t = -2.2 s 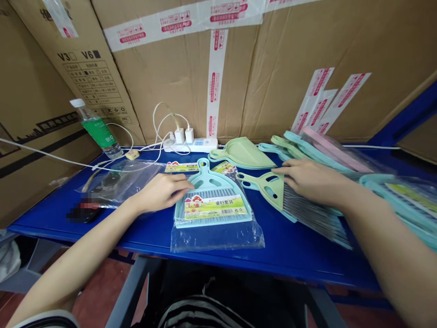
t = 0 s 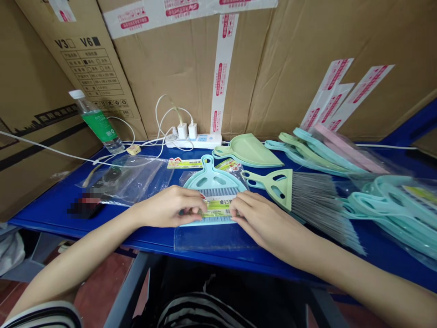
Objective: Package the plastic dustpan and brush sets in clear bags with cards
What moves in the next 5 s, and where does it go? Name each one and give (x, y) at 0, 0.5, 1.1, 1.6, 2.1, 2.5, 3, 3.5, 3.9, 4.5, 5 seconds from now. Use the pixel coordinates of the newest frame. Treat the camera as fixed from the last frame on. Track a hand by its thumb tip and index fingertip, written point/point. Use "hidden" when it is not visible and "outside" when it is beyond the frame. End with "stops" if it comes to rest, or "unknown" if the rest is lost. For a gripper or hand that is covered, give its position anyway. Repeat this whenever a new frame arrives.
left hand: (202, 216)/(204, 220) (191, 219)/(196, 224) (196, 223)/(195, 231) (194, 227)/(188, 229) (193, 228)/(186, 231) (189, 229)/(180, 231) (178, 224)/(177, 233) (182, 242)/(179, 222) (185, 227)/(182, 222) (197, 226)/(181, 231) (192, 211)/(187, 219)
right hand: (235, 212)/(236, 225) (247, 216)/(234, 221) (252, 215)/(237, 221) (252, 216)/(243, 224) (253, 214)/(243, 221) (260, 217)/(248, 222) (268, 216)/(254, 222) (257, 235)/(259, 227) (249, 250)/(255, 227) (249, 255)/(255, 230) (241, 217)/(243, 222)

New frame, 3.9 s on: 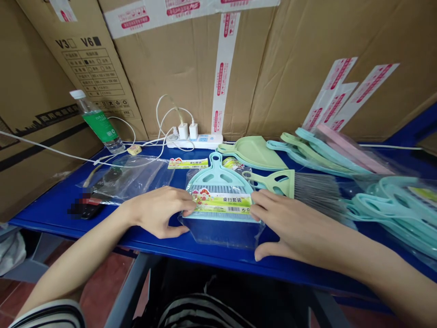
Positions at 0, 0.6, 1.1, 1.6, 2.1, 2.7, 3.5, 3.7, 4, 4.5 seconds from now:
left hand: (186, 228)/(183, 223) (198, 227)/(181, 233) (192, 212)/(188, 220) (204, 215)/(197, 221) (201, 206)/(197, 211) (191, 196)/(197, 201) (200, 201)/(221, 201) (201, 202)/(217, 201) (196, 201)/(211, 200) (180, 195)/(198, 199)
right hand: (251, 252)/(257, 229) (251, 257)/(257, 232) (243, 219)/(245, 224) (241, 211)/(245, 223) (242, 205)/(247, 218) (250, 204)/(229, 202) (238, 210)/(220, 201) (242, 207)/(228, 202) (245, 208)/(240, 211) (252, 210)/(248, 203)

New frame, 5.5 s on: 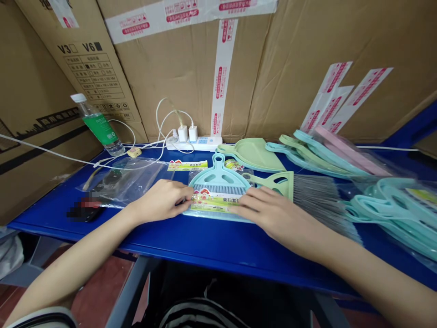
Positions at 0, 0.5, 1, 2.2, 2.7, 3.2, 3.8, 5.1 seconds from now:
left hand: (190, 199)/(185, 206) (194, 207)/(216, 208) (196, 207)/(211, 205) (189, 217)/(200, 216) (181, 207)/(185, 220) (190, 222)/(189, 232) (204, 243)/(206, 250) (204, 220)/(219, 224)
right hand: (246, 206)/(231, 213) (231, 218)/(217, 211) (231, 218)/(225, 212) (251, 227)/(256, 226) (247, 216)/(264, 227) (254, 197)/(247, 200) (241, 185)/(228, 175) unknown

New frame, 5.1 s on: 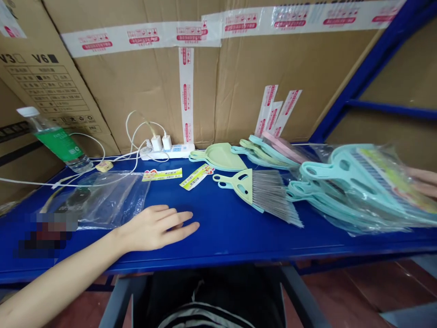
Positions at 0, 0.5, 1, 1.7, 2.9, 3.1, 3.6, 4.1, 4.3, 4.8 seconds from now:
green dustpan: (221, 157) (221, 157) (221, 157) (221, 157) (191, 163) (184, 172) (189, 196) (199, 211) (199, 211) (199, 215)
green brush with gray bristles: (251, 187) (251, 187) (251, 187) (251, 192) (252, 187) (248, 184) (243, 183) (218, 188) (207, 191) (194, 199)
left hand: (179, 223)/(194, 225) (178, 221)/(192, 223) (179, 221)/(191, 223) (194, 187)/(198, 187) (181, 168)/(178, 175) (173, 184)/(168, 192) (182, 214)/(171, 224) (170, 193)/(163, 204) (161, 184)/(149, 201) (166, 195)/(154, 206)

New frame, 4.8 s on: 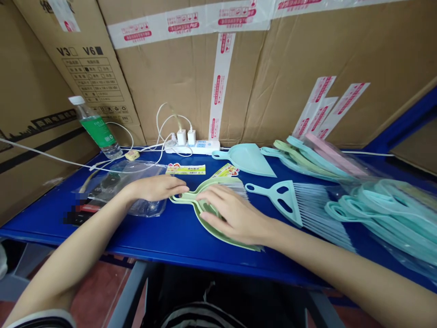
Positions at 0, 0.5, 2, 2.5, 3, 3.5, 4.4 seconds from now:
green dustpan: (222, 215) (221, 215) (220, 214) (220, 212) (215, 219) (209, 226) (217, 209)
green brush with gray bristles: (223, 199) (219, 211) (218, 211) (218, 209) (213, 215) (207, 218) (216, 201)
yellow label card: (186, 169) (186, 169) (186, 169) (186, 169) (186, 169) (190, 171) (230, 218)
left hand: (191, 190)/(177, 199) (199, 195)/(180, 202) (196, 201)/(181, 203) (196, 202)/(180, 206) (186, 181)/(184, 184) (182, 174)/(184, 173) (218, 223)/(221, 221)
right hand: (200, 212)/(196, 206) (207, 223)/(200, 189) (206, 221)/(199, 186) (219, 212)/(212, 187) (232, 192)/(219, 190) (242, 195)/(225, 198) (257, 215)/(249, 213)

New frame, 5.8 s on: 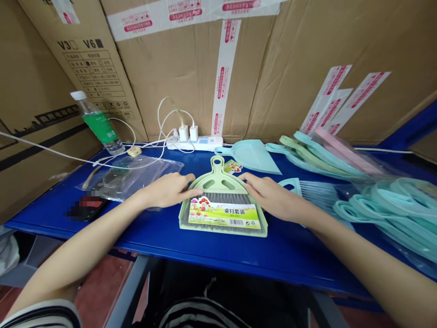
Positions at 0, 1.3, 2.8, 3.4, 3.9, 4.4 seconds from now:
green dustpan: (221, 200) (219, 201) (223, 196) (226, 193) stops
yellow label card: (223, 213) (226, 205) (241, 195) (248, 191) stops
clear plastic bag: (133, 179) (133, 179) hidden (143, 183) (161, 189) (168, 189)
left hand: (205, 191)/(190, 193) (196, 189)/(182, 200) unknown
right hand: (241, 182)/(234, 190) (243, 178)/(224, 172) (223, 232)/(223, 236) (229, 225)/(227, 230) (231, 224)/(230, 231) (230, 228)/(229, 235)

